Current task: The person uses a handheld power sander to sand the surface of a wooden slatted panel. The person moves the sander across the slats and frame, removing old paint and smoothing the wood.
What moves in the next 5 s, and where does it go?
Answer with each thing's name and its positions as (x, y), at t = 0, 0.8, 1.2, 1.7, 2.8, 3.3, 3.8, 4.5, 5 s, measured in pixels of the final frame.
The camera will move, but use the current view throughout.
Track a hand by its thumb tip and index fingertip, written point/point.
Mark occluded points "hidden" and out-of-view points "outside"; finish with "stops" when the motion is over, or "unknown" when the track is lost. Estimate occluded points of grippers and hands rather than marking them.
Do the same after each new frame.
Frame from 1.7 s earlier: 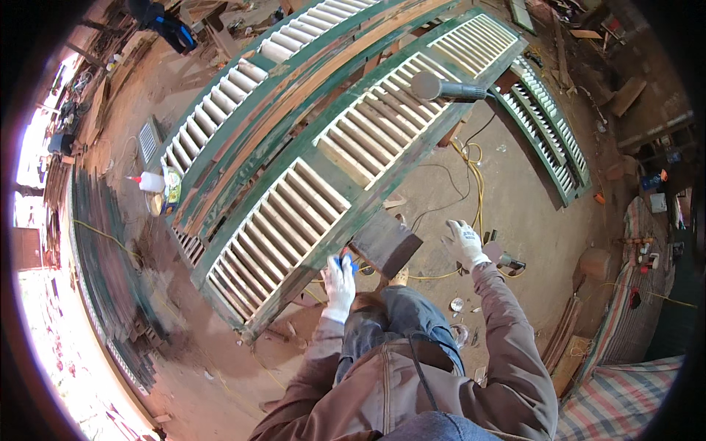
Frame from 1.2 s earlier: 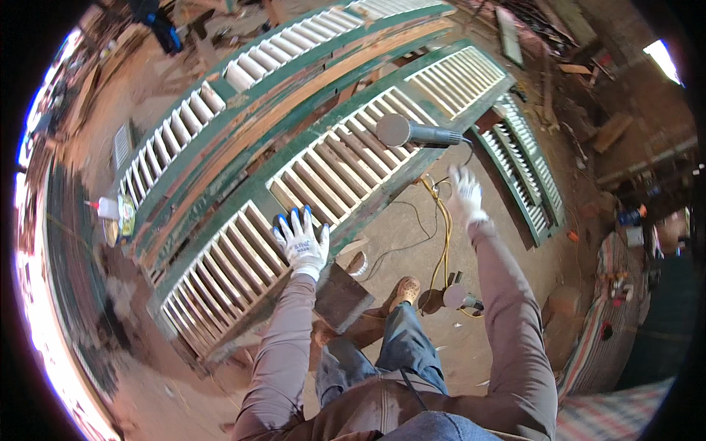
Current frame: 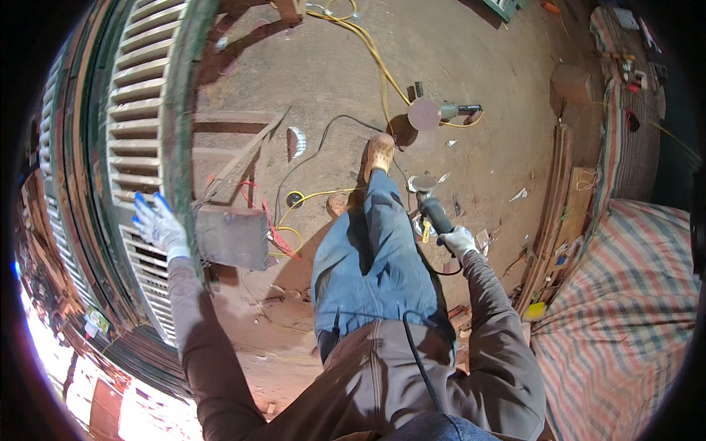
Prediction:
small dark grey sander with black cord: (434, 211) (451, 170) (432, 148) stops
large green disc sander with yellow cord: (442, 112) (442, 112) (443, 110) (444, 136) (503, 202) outside hidden hidden hidden
right hand: (440, 238)/(447, 239) (439, 177)/(451, 186) (427, 124)/(431, 122) (449, 156)/(455, 153) (539, 134)/(533, 133) outside/(395, 18) outside unknown

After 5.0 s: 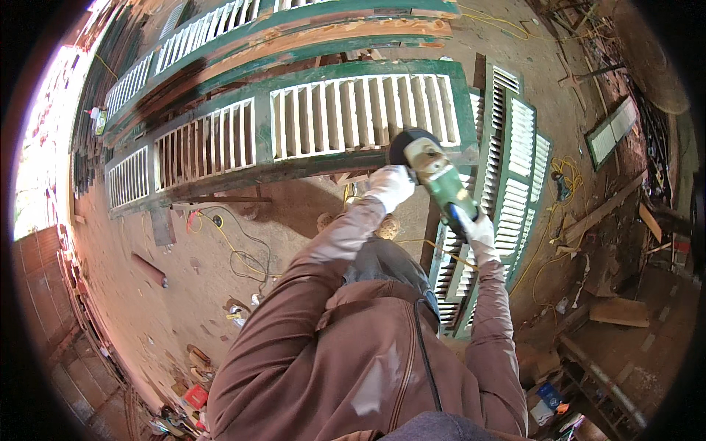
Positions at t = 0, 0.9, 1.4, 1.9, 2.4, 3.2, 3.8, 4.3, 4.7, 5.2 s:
large green disc sander with yellow cord: (436, 176) (351, 165) (410, 157) (476, 85) (475, 148) (494, 151) (499, 156) (491, 81) (449, 80) (442, 122)
left hand: (409, 181)/(400, 179) (326, 175)/(320, 177) (389, 172)/(381, 174) (457, 95)/(451, 97) (468, 163)/(458, 167) (485, 173)/(473, 172) (489, 177)/(478, 177) (477, 97)/(472, 99) (432, 99)/(421, 100) (435, 147)/(425, 149)
right hand: (454, 210)/(470, 206) (370, 198)/(400, 184) (438, 186)/(456, 175) (507, 105)/(511, 105) (509, 162)/(511, 148) (524, 159)/(525, 146) (529, 171)/(528, 157) (519, 95)/(519, 98) (480, 91)/(483, 96) (479, 126)/(482, 116)

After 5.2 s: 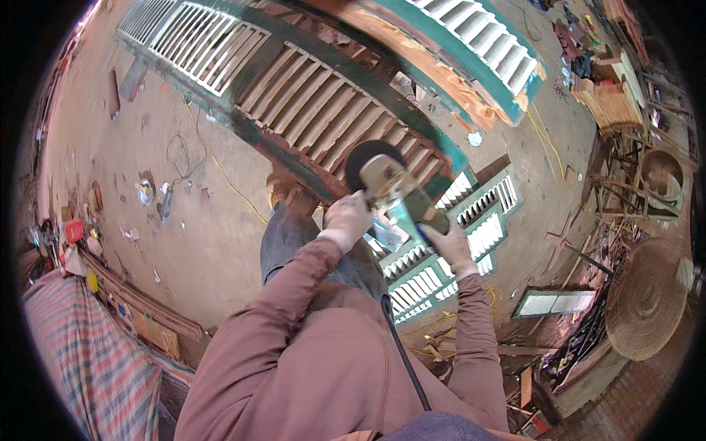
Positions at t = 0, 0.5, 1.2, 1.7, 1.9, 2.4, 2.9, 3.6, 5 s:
large green disc sander with yellow cord: (398, 193) (418, 173) (409, 146) (414, 137) (427, 124) (380, 140) (351, 145) (349, 140) (370, 97)
left hand: (370, 208)/(363, 200) (384, 188)/(378, 184) (375, 163)/(369, 161) (381, 150)/(376, 150) (393, 137)/(391, 135) (354, 162)/(347, 163) (326, 166)/(320, 169) (321, 162)/(317, 163) (336, 117)/(337, 118)
right hand: (423, 227)/(439, 218) (440, 209)/(451, 206) (435, 178)/(446, 165) (436, 165)/(453, 156) (448, 155)/(466, 151) (412, 169)/(432, 155) (389, 171)/(411, 153) (385, 166)/(405, 149) (402, 127)/(417, 118)

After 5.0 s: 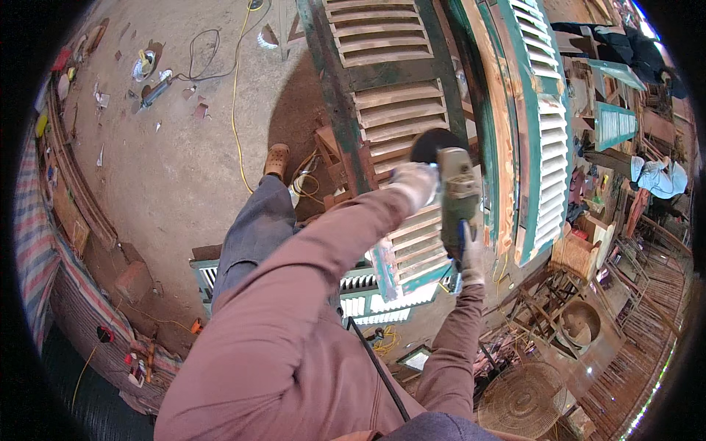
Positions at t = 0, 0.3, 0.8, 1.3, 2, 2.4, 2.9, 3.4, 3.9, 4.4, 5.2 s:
large green disc sander with yellow cord: (458, 187) (407, 186) (464, 171) (439, 160) (412, 152) (475, 143) (411, 131) (444, 111) (407, 106) (468, 104) (432, 105)
left hand: (428, 186)/(423, 182) (375, 196)/(365, 190) (432, 166)/(428, 164) (409, 162)/(406, 162) (373, 161)/(370, 158) (447, 139)/(442, 136) (373, 141)/(366, 138) (409, 110)/(404, 111) (370, 118)/(364, 118) (437, 98)/(434, 100) (393, 102)/(389, 106)
right hand: (461, 227)/(468, 220) (426, 222)/(445, 212) (465, 209)/(475, 201) (453, 200)/(467, 195) (432, 189)/(447, 184) (483, 182)/(483, 181) (433, 169)/(451, 164) (457, 152)/(468, 150) (432, 141)/(447, 139) (483, 142)/(481, 144) (448, 151)/(463, 145)

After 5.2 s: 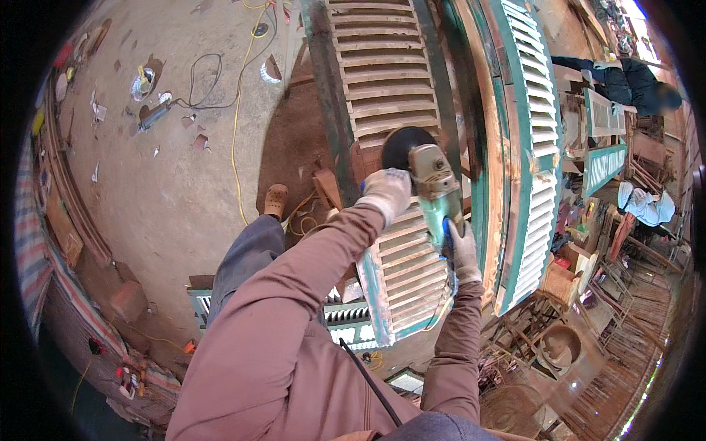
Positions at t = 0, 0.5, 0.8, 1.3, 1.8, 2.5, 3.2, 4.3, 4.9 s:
large green disc sander with yellow cord: (435, 185) (460, 198) (409, 193) (452, 237) (444, 304) (452, 234) (446, 203) (435, 325) (443, 303)
left hand: (401, 188)/(396, 188) (435, 196)/(432, 190) (382, 193)/(375, 189) (432, 228)/(428, 223) (430, 295)/(427, 290) (439, 218)/(433, 211) (431, 184)/(425, 179) (433, 311)/(429, 308) (442, 294)/(436, 282)
right hand: (444, 227)/(458, 217) (459, 238)/(466, 232) (420, 233)/(435, 232) (449, 270)/(446, 270) (431, 329)/(427, 325) (439, 270)/(437, 269) (437, 237)/(443, 243) (421, 345)/(413, 346) (422, 323)/(414, 323)

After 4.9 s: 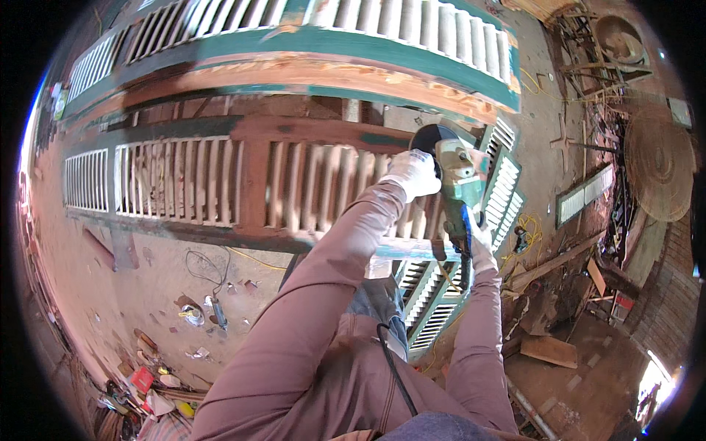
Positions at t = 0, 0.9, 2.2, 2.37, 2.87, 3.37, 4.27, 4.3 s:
large green disc sander with yellow cord: (459, 176) (369, 154) (431, 169) (398, 163) (446, 181) (494, 202) (473, 195) (475, 196)
left hand: (436, 182)/(424, 176) (337, 163)/(330, 162) (400, 171)/(394, 172) (373, 171)/(363, 173) (417, 182)/(411, 183) (471, 197)/(468, 197) (443, 194)/(436, 194) (449, 195)/(443, 195)
right hand: (467, 211)/(468, 213) (386, 186)/(404, 179) (443, 204)/(458, 203) (420, 199)/(434, 193) (458, 216)/(469, 211) (499, 231)/(499, 228) (476, 227)/(485, 227) (480, 229)/(487, 229)

